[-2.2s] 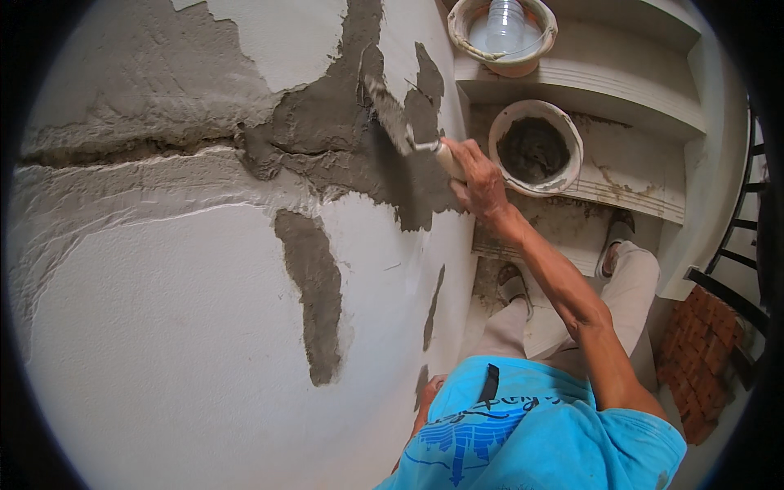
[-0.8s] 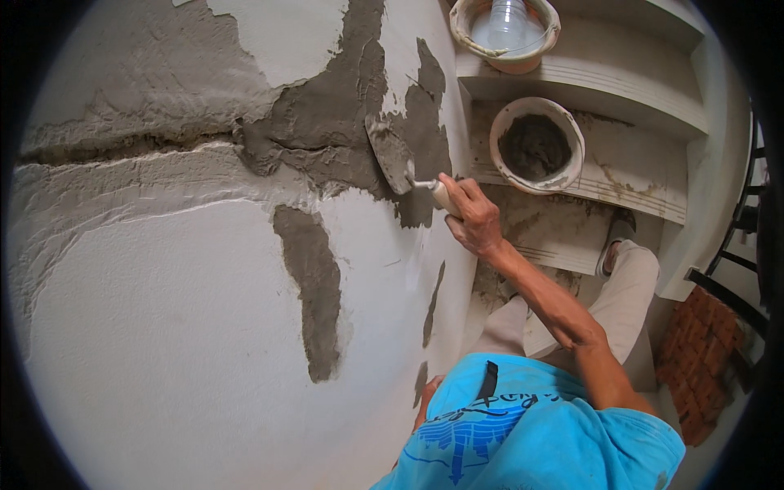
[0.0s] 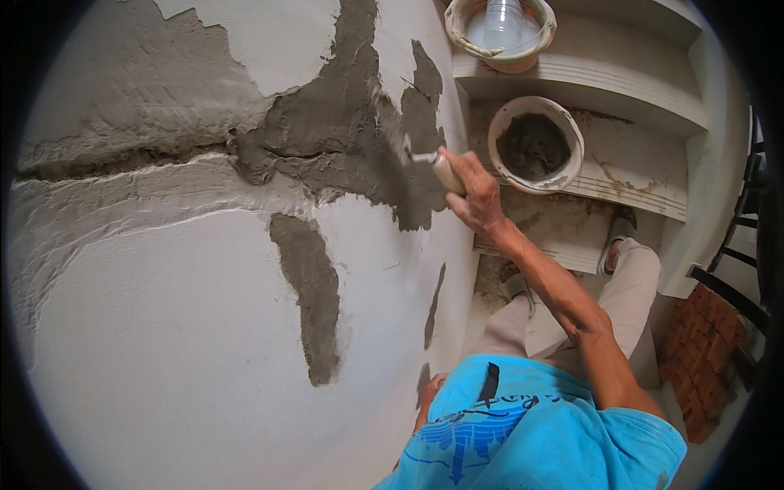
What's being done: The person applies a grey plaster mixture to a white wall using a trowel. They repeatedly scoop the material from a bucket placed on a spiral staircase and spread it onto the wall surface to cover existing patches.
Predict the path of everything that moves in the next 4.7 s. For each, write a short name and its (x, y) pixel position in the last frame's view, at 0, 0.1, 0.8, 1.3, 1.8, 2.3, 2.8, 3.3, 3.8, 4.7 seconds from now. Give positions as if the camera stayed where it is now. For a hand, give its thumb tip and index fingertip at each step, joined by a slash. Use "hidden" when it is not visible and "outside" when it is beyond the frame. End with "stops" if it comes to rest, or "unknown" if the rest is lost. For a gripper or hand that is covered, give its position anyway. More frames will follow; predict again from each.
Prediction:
metal trowel with wooden handle: (402, 142) (406, 105) (397, 94) (410, 118) (405, 158) (399, 171) (400, 94) (399, 105) (404, 155) (405, 186)
right hand: (454, 190)/(445, 149) (450, 160)/(444, 118) (454, 144)/(439, 101) (465, 164)/(450, 123) (465, 188)/(447, 153) (459, 200)/(442, 165) (449, 139)/(436, 97) (455, 153)/(441, 112) (456, 200)/(444, 160) (455, 230)/(441, 191)

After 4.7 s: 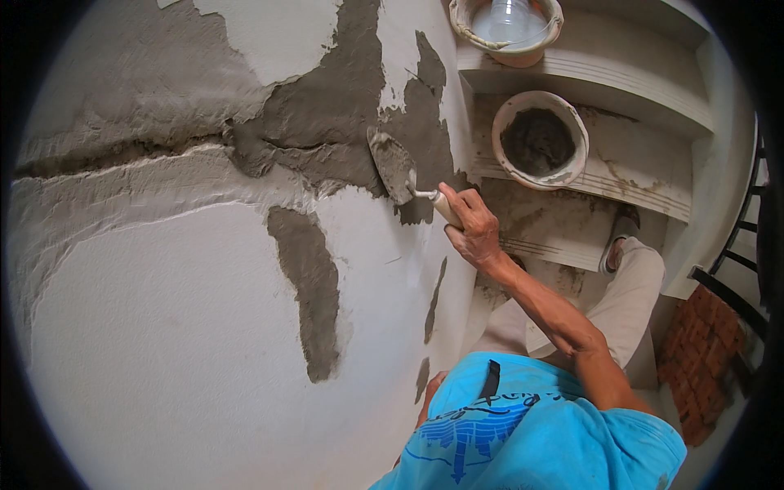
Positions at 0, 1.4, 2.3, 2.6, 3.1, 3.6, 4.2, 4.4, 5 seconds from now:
metal trowel with wooden handle: (404, 180) (441, 122) (423, 126) (442, 133) (440, 157) (428, 160) (427, 148) (443, 118) (452, 120)
right hand: (456, 225)/(441, 185) (461, 170)/(465, 137) (455, 179)/(454, 141) (467, 182)/(469, 147) (468, 203)/(469, 168) (464, 204)/(462, 167) (459, 197)/(458, 159) (464, 167)/(465, 132) (470, 163)/(476, 132)

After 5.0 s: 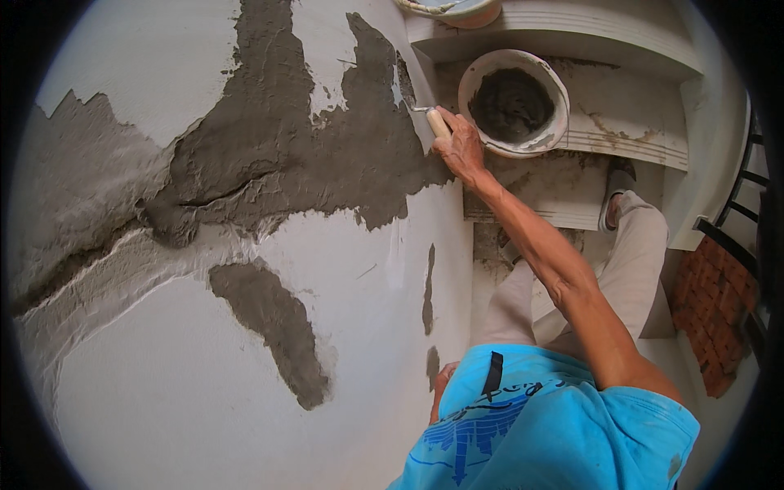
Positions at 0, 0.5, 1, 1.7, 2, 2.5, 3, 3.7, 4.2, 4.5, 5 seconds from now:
metal trowel with wooden handle: (409, 100) (402, 96) (394, 98) (392, 68) (385, 89) (384, 85) (384, 93) (520, 119) (515, 119) (522, 126) (518, 120)
left hand: (465, 371)/(465, 363) (464, 373)/(462, 363) (465, 372)/(464, 365) (467, 371)/(466, 362) (468, 369)/(467, 361) (466, 367)/(465, 359) (462, 364)/(463, 359) (478, 361)/(478, 353) (476, 367)/(481, 361) stops
right hand: (438, 143)/(438, 108) (435, 141)/(433, 106) (432, 137)/(426, 102) (427, 110)/(421, 74) (430, 126)/(417, 89) (428, 123)/(416, 86) (434, 134)/(421, 94) (553, 122)/(548, 112) (531, 108)/(534, 110) (534, 108)/(536, 110) (538, 101)/(539, 102)

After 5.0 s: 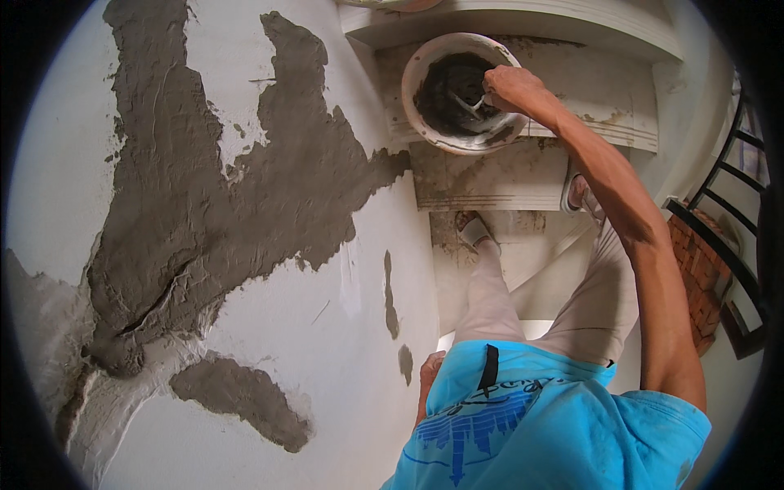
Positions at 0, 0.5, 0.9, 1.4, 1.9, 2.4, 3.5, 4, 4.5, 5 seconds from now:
metal trowel with wooden handle: (473, 109) (487, 111) (470, 119) (464, 128) (481, 135) (413, 109) (314, 73) (322, 91) (317, 64) (334, 69)
right hand: (496, 87)/(497, 88) (495, 91)/(495, 90) (489, 107)/(492, 108) (508, 155)/(489, 144) (514, 169)/(508, 173) (453, 147)/(440, 133) (363, 116)/(355, 74) (372, 139)/(366, 98) (372, 100)/(359, 62) (384, 118)/(372, 80)

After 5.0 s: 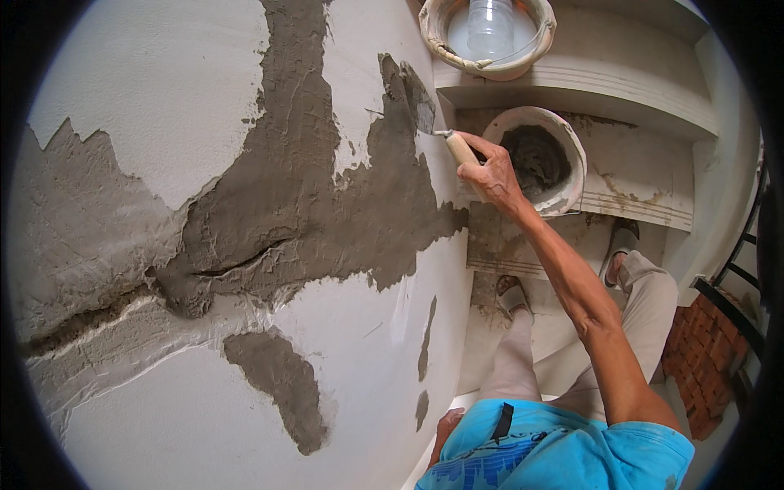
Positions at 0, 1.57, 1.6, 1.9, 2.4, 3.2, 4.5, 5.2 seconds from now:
metal trowel with wooden handle: (428, 120) (416, 121) (417, 129) (420, 110) (433, 134) (433, 143) (422, 133) (420, 156)
right hand: (463, 172)/(456, 137) (464, 162)/(454, 126) (466, 167)/(456, 131) (461, 155)/(455, 117) (485, 162)/(467, 128) (475, 181)/(465, 145) (464, 174)/(458, 138) (468, 193)/(457, 160)

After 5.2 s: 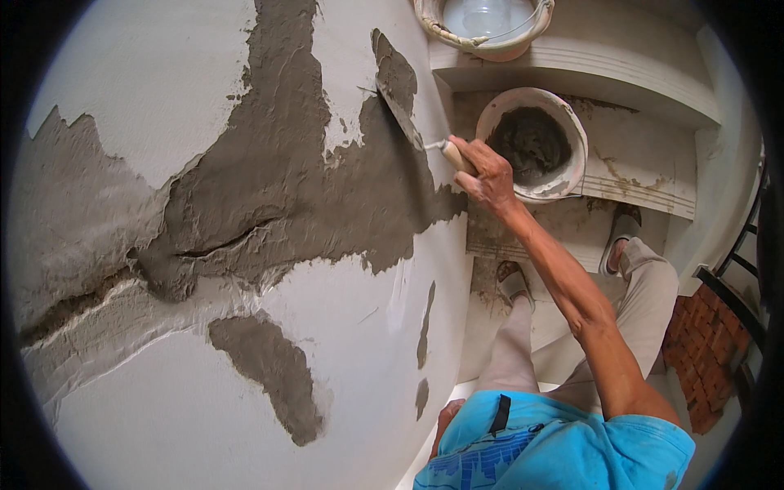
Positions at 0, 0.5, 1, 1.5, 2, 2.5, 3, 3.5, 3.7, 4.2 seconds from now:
metal trowel with wooden handle: (415, 137) (454, 212) (415, 219) (374, 209) (389, 234) (370, 227) (376, 211) (372, 190) (364, 239) (364, 234)
left hand: (469, 410)/(468, 402) (471, 402)/(471, 394) (460, 387)/(459, 378) (458, 394)/(458, 387) (457, 391)/(458, 384) (454, 393)/(456, 385) (453, 389)/(454, 379) stops
right hand: (465, 175)/(453, 141) (489, 247)/(484, 214) (462, 255)/(453, 215) (424, 250)/(417, 210) (442, 273)/(430, 234) (425, 271)/(412, 234) (423, 260)/(415, 219) (420, 246)/(413, 202) (421, 280)/(408, 239) (426, 274)/(406, 232)

